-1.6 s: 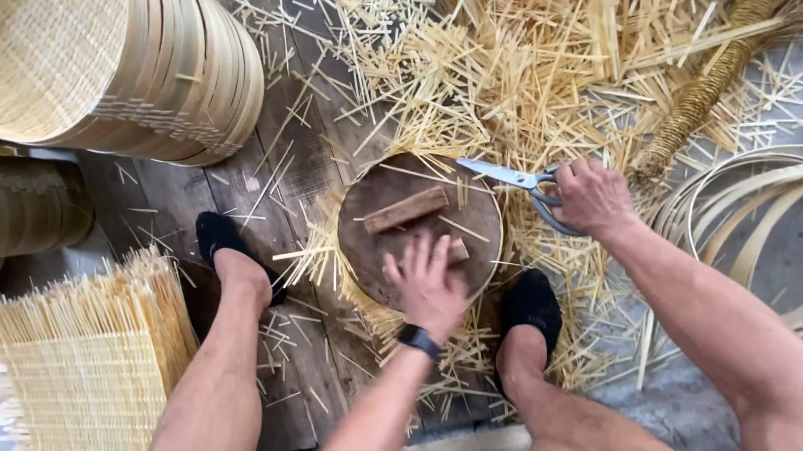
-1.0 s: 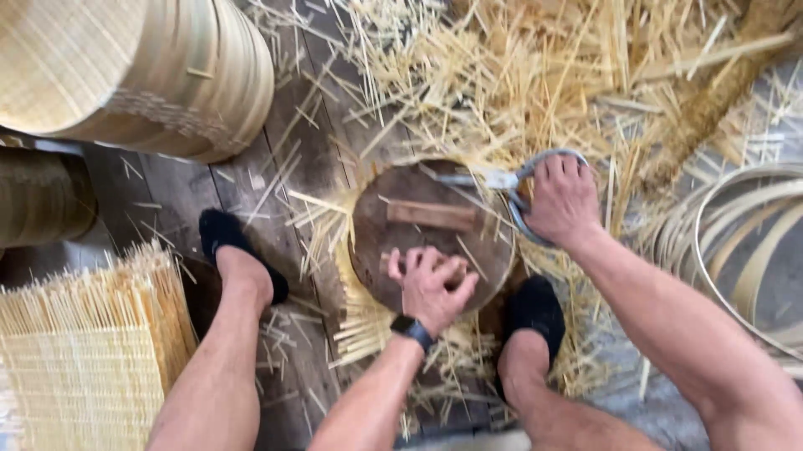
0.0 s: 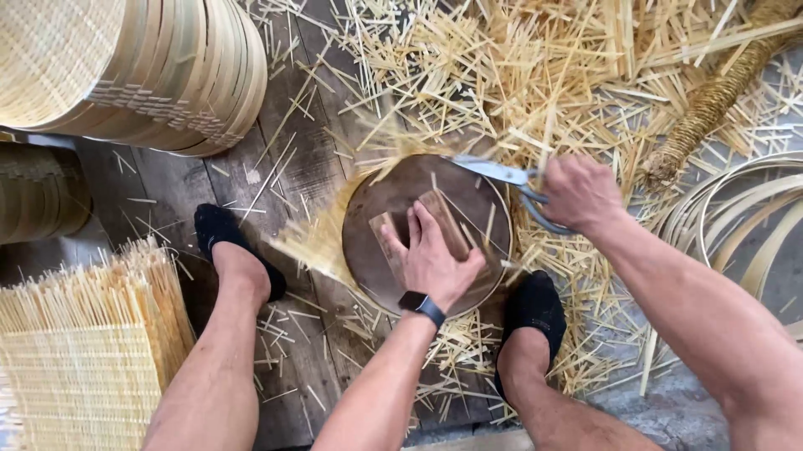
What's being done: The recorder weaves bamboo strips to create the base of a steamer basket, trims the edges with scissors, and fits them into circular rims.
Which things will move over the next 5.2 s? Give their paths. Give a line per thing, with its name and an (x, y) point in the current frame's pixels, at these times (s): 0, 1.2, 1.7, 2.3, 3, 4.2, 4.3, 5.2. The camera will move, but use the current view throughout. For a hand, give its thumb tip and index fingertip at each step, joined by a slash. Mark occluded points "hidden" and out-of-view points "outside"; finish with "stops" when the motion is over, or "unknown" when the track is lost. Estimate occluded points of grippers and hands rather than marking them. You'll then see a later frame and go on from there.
metal scissors: (523, 179) (531, 175) (531, 170) (514, 169) (502, 167) (478, 182) (466, 184) (526, 183)
left hand: (477, 245)/(412, 200) (437, 281)/(452, 214) (425, 279)/(456, 236) (419, 283)/(457, 257) (464, 219)/(383, 201) (469, 239)/(396, 200) (468, 239)/(396, 199) (470, 266)/(426, 198)
right hand: (549, 178)/(562, 170) (548, 174)/(569, 172) (568, 170)/(574, 171) (526, 177)/(553, 164) (527, 179)/(546, 167) (465, 197)/(483, 202) (463, 208)/(490, 220) (540, 196)/(564, 186)

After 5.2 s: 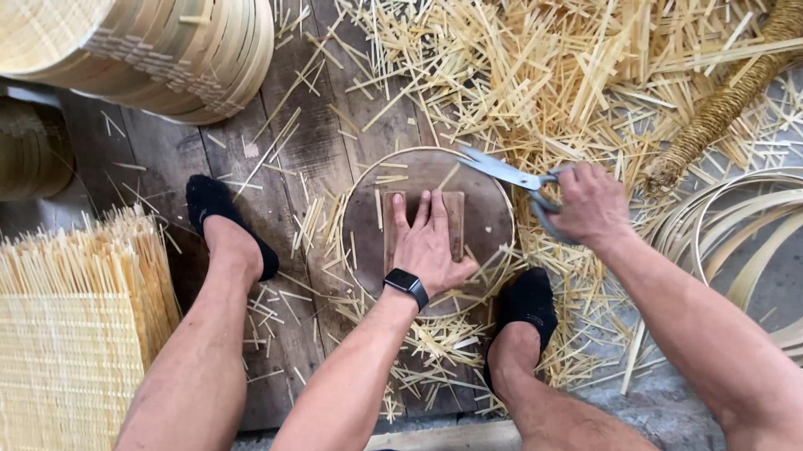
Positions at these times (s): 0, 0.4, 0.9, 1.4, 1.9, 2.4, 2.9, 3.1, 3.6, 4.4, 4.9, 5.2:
metal scissors: (529, 183) (539, 177) (576, 162) stops
round dark wooden mold with two handles: (428, 232) (431, 235) (446, 230) (445, 221) (427, 235) (423, 248) (431, 215) (435, 206) (452, 218) (496, 307) (399, 255) (343, 224)
round woven bamboo tray: (428, 232) (428, 237) (434, 238) (430, 232) (426, 235) (428, 241) (436, 202) (439, 194) (433, 166) (318, 166) (391, 197) (400, 195)
left hand: (470, 262)/(430, 190) (464, 276)/(441, 200) (455, 161)/(452, 141) (470, 163)/(457, 155) (354, 201)/(348, 195) (352, 260)/(349, 265) (403, 258)/(406, 253) (403, 250)/(405, 250) (375, 257)/(352, 207) (234, 124)/(241, 115) (296, 129)/(313, 147) (474, 206)/(460, 173)
right hand: (543, 197)/(568, 188) (558, 195)/(572, 196) (517, 224)/(521, 220) (502, 222)/(509, 225) (615, 186)/(612, 185) (501, 264)/(516, 271) (504, 242)/(499, 237) (506, 232)/(500, 231) (495, 206)/(474, 192) (497, 261)/(482, 238) (495, 278)/(481, 270) (500, 276)/(491, 267)

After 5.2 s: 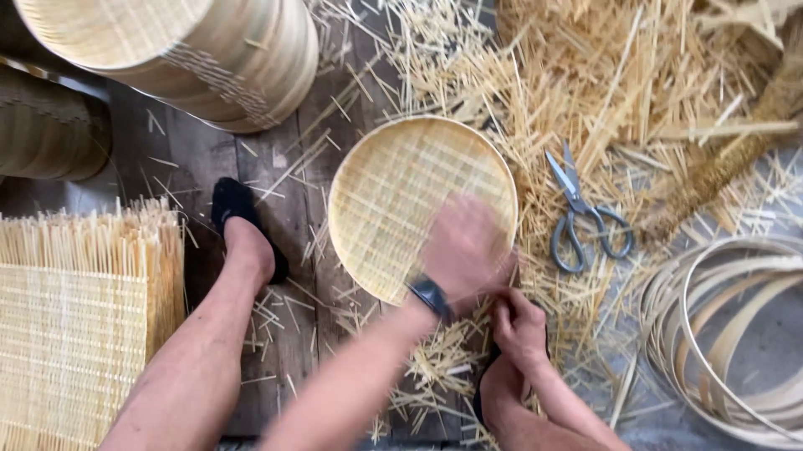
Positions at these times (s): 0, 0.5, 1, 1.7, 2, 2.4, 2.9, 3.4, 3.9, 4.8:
round woven bamboo tray: (422, 209) (363, 52) outside (96, 39) stops
square woven bamboo mat: (69, 328) (69, 328) (69, 328) (57, 352) (44, 351) (289, 163) (432, 217) (435, 209) stops
thin bamboo hoop: (763, 328) (763, 328) (763, 328) (763, 328) (763, 328) (763, 328) (763, 328) (763, 328) (763, 328) outside
left hand: (484, 229)/(474, 198) (328, 168)/(343, 158) (151, 32)/(165, 30) (182, 232)/(143, 184) (197, 271)/(177, 221) (329, 298)/(345, 252) (436, 279)/(416, 251) (393, 243)/(352, 216) (426, 262)/(418, 221) (530, 255)/(512, 186)
right hand: (501, 300)/(493, 292) (498, 295)/(491, 287) (496, 295)/(489, 286) (495, 291)/(487, 283) (498, 288)/(490, 280) (507, 278)/(502, 271) (533, 230)/(528, 230) (571, 215)/(586, 199) (505, 237)/(523, 213) outside

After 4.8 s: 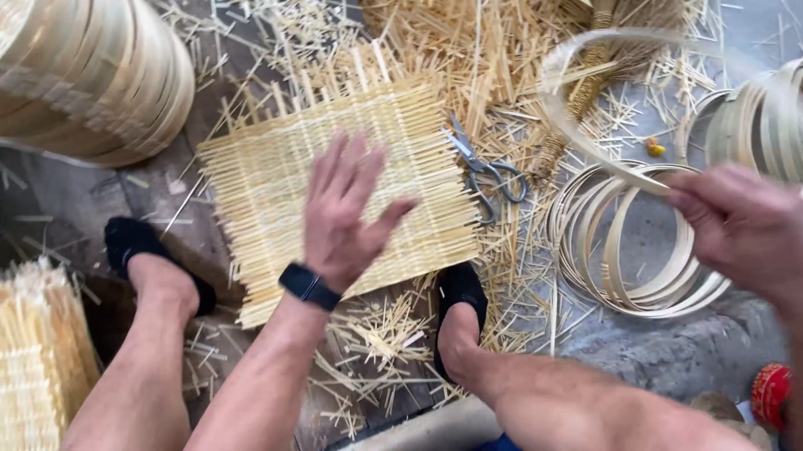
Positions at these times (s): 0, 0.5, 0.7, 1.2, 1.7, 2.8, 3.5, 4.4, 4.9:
square woven bamboo mat: (339, 188) (339, 188) (339, 188) (339, 188) (339, 188) (339, 188) (339, 188) (332, 203) (325, 200)
thin bamboo hoop: (659, 115) (361, 155) (340, 187) (312, 190) (322, 199) (339, 212) (335, 215) (336, 209) (325, 200)
left hand: (410, 210)/(376, 151) (194, 169)/(235, 177) (177, 176)/(201, 198) (161, 184)/(182, 202) (245, 226)/(229, 210) (266, 228)/(257, 231) (262, 223)/(252, 220) (299, 128)/(303, 123) (298, 122)/(302, 141)
right hand: (668, 186)/(675, 183) (483, 56)/(453, 25) (465, 109)/(436, 92) (421, 141)/(395, 107) (405, 178)/(400, 159) (414, 178)/(420, 173) (396, 196)/(402, 171) (324, 301)/(316, 257) (323, 123)/(324, 132)

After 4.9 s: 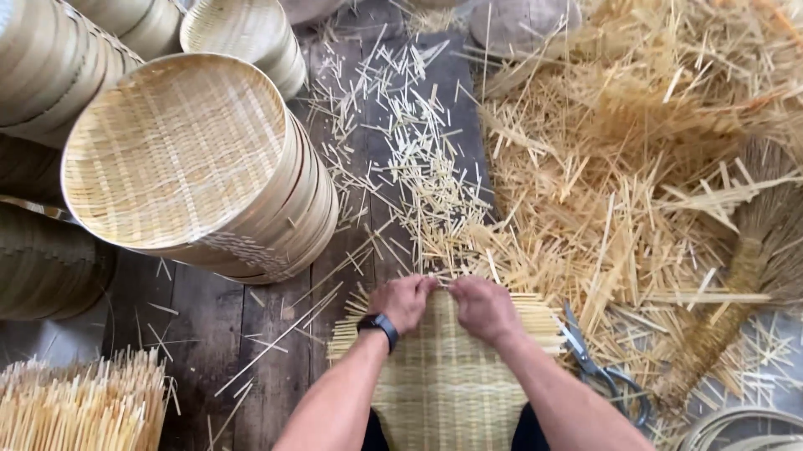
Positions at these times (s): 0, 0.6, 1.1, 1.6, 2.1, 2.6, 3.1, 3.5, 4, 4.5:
round dark wooden mold with two handles: hidden hidden hidden hidden hidden hidden hidden hidden (472, 363) (450, 425)
square woven bamboo mat: (442, 366) (445, 381) (439, 377) (446, 365) (439, 382) (438, 387) (444, 380) (433, 388) (472, 409) (458, 441)
thin bamboo hoop: (442, 366) (443, 372) (439, 370) (447, 363) (443, 374) (442, 376) (439, 348) (429, 369) (463, 412) hidden
left hand: (432, 276)/(427, 289) (438, 283)/(430, 296) (433, 282)/(422, 294) (434, 281)/(424, 291) (390, 276)/(383, 265) (363, 301)/(365, 314) (354, 350)/(334, 338) (347, 343)/(335, 350) (320, 361)/(329, 340) (391, 383)/(351, 360)
right hand: (457, 286)/(454, 292) (497, 309)/(496, 339) (481, 298)/(503, 298) (504, 300)/(503, 328) (403, 287)/(414, 285) (411, 297)/(417, 287) (682, 437)/(686, 435) (506, 385)/(520, 377) (612, 374)/(581, 349) (519, 400)/(534, 358)

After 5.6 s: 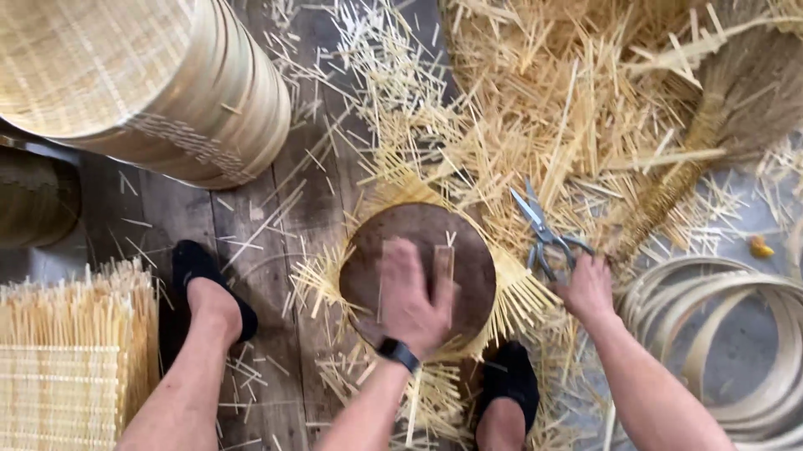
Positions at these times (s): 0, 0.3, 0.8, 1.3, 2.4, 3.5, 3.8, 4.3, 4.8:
metal scissors: (547, 237) (552, 266) (501, 256) (513, 247) (487, 241) (497, 245) (493, 241) (488, 242) (478, 232)
round dark wooden mold with two handles: (418, 278) (405, 270) (402, 272) (405, 278) (410, 289) (411, 291) (412, 291) (412, 296) (411, 289)
square woven bamboo mat: (420, 281) (408, 274) (402, 276) (402, 284) (402, 292) (402, 293) (404, 291) (408, 292) (408, 285)
left hand: (442, 280)/(403, 240) (434, 303)/(425, 252) (428, 305)/(427, 259) (412, 322)/(431, 279) (426, 247)/(359, 282) (456, 313)/(397, 255) (447, 328)/(410, 254) (422, 340)/(431, 268) (419, 340)/(440, 287)
right hand: (556, 283)/(578, 258) (551, 302)/(567, 293) (504, 275)/(529, 278) (518, 260)/(543, 257) (495, 261)/(522, 234) (519, 265)/(524, 235) (524, 249)/(528, 235) (500, 255)/(519, 236) (490, 243)/(513, 226)

